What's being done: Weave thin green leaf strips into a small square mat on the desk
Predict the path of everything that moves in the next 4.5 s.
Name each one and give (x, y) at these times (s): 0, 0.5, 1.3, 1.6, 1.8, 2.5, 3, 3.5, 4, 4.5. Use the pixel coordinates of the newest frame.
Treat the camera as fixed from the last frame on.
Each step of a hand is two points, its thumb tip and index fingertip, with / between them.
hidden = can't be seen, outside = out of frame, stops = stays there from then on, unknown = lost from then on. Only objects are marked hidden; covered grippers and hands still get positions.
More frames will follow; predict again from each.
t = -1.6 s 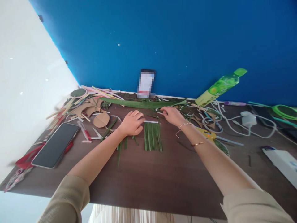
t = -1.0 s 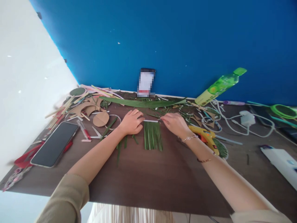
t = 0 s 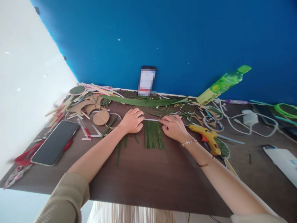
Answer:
thin white tape roll: (114, 120) (114, 120) (114, 120) (114, 120) (114, 120) (116, 109) (119, 98) (157, 117) (149, 116) (140, 116)
left hand: (140, 122)/(143, 120) (140, 122)/(143, 120) (139, 121)/(142, 121) (139, 120)/(142, 120) (139, 119)/(141, 118) (146, 127)/(145, 127) (146, 124)/(148, 122) (139, 119)/(140, 120) (137, 118)/(139, 118) (130, 114)/(132, 103)
right hand: (164, 124)/(158, 121) (165, 124)/(159, 122) (164, 124)/(158, 122) (163, 116)/(159, 113) (142, 115)/(141, 118) (116, 110)/(116, 112) (119, 95)/(116, 96) (153, 110)/(156, 115) (145, 111)/(154, 118) (136, 115)/(143, 118)

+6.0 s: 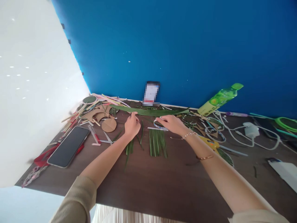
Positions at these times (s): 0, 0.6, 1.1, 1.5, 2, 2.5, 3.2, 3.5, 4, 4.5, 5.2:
thin white tape roll: (160, 124) (163, 125) (162, 124) (158, 124) (151, 125) (150, 124) (161, 125) (164, 125) (172, 131) (170, 139) (109, 124)
left hand: (134, 123)/(137, 114) (135, 123)/(138, 114) (135, 123)/(138, 114) (135, 123)/(138, 114) (135, 123)/(138, 115) (136, 123)/(138, 114) (135, 123)/(138, 115) (135, 123)/(139, 114) (140, 120)/(148, 119) (172, 133)/(164, 140) (137, 131)/(141, 126)
right hand: (156, 118)/(165, 126) (161, 118)/(171, 125) (159, 119)/(168, 125) (155, 118)/(164, 125) (148, 119)/(159, 126) (145, 119)/(156, 124) (159, 119)/(170, 126) (161, 121)/(170, 128) (186, 123)/(180, 135) (184, 134)/(181, 146) (170, 139)/(167, 137)

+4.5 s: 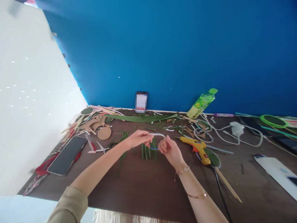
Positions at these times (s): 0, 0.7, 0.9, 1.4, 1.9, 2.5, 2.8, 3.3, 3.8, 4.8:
thin white tape roll: (157, 142) (104, 132) stops
left hand: (155, 136)/(150, 143) (129, 137)/(133, 132) (148, 143)/(148, 135) (148, 143)/(149, 137) (146, 144)/(148, 138) (144, 143)/(146, 135) (144, 143)/(146, 136) (144, 143)/(145, 137) (144, 143)/(145, 137) (147, 146)/(148, 141)
right hand: (167, 136)/(166, 148) (159, 143)/(156, 141) (157, 143)/(155, 137) (154, 144)/(151, 135) (152, 142)/(148, 135) (154, 141)/(150, 135) (158, 140)/(155, 133) (156, 140)/(153, 134) (156, 140)/(152, 135) (160, 140)/(156, 135)

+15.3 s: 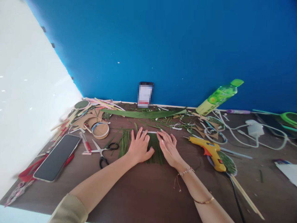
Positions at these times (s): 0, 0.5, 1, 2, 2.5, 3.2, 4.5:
white tape backing strip: (152, 132) (152, 132) (152, 132) (153, 146) (151, 149) stops
left hand: (152, 147)/(150, 138) (152, 147)/(150, 138) (151, 147)/(150, 138) (147, 143)/(144, 131) (148, 142)/(147, 131) (148, 141)/(145, 129) (155, 149)/(154, 143)
right hand: (160, 141)/(153, 134) (161, 140)/(154, 133) (160, 143)/(154, 133) (166, 144)/(161, 152) (158, 140)/(155, 132) (159, 140)/(157, 133) (170, 139)/(167, 134)

